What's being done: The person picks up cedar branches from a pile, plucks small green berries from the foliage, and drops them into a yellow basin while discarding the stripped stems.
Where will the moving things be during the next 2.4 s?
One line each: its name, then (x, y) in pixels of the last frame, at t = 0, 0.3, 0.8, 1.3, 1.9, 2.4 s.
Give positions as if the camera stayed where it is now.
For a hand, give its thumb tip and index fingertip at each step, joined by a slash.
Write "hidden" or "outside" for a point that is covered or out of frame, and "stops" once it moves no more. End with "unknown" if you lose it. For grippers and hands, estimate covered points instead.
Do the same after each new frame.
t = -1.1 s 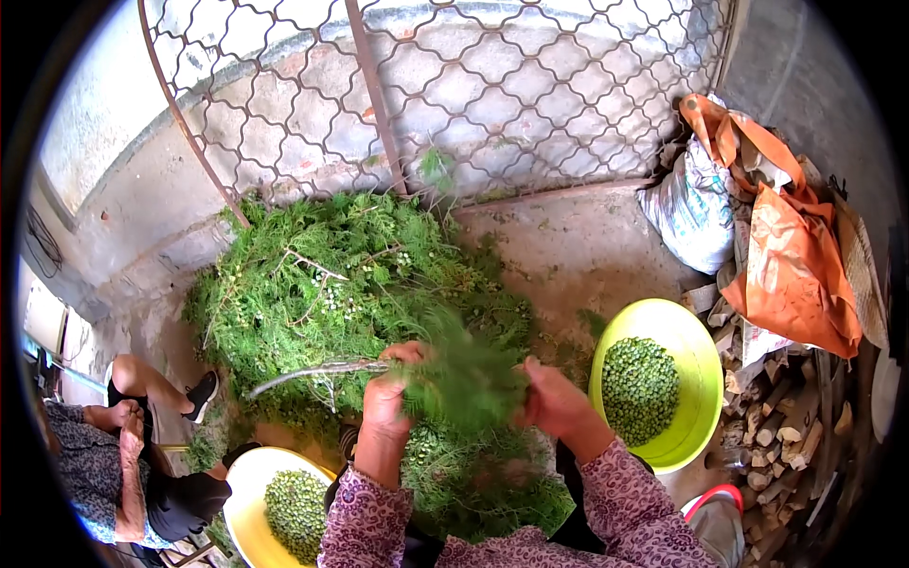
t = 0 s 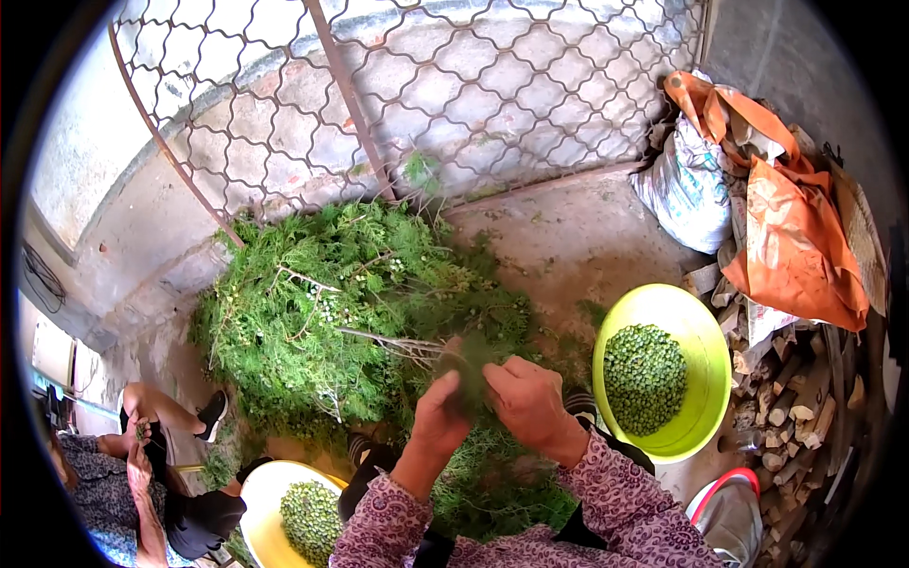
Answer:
leafy cedar branch: (452, 366) (440, 381) (444, 377) (455, 379) (444, 375) (450, 381)
small green cedar berries: hidden hidden (480, 371) (494, 407) (529, 380) hidden
left hand: (454, 375)/(458, 344) (447, 364)/(459, 355) (431, 360)/(447, 354) (453, 377)/(456, 362) (414, 360)/(432, 353) (431, 367)/(444, 359)
right hand: (491, 389)/(487, 377) (470, 408)/(462, 396) (499, 377)/(497, 368) (495, 387)/(493, 382) (526, 369)/(521, 370) (503, 396)/(500, 376)

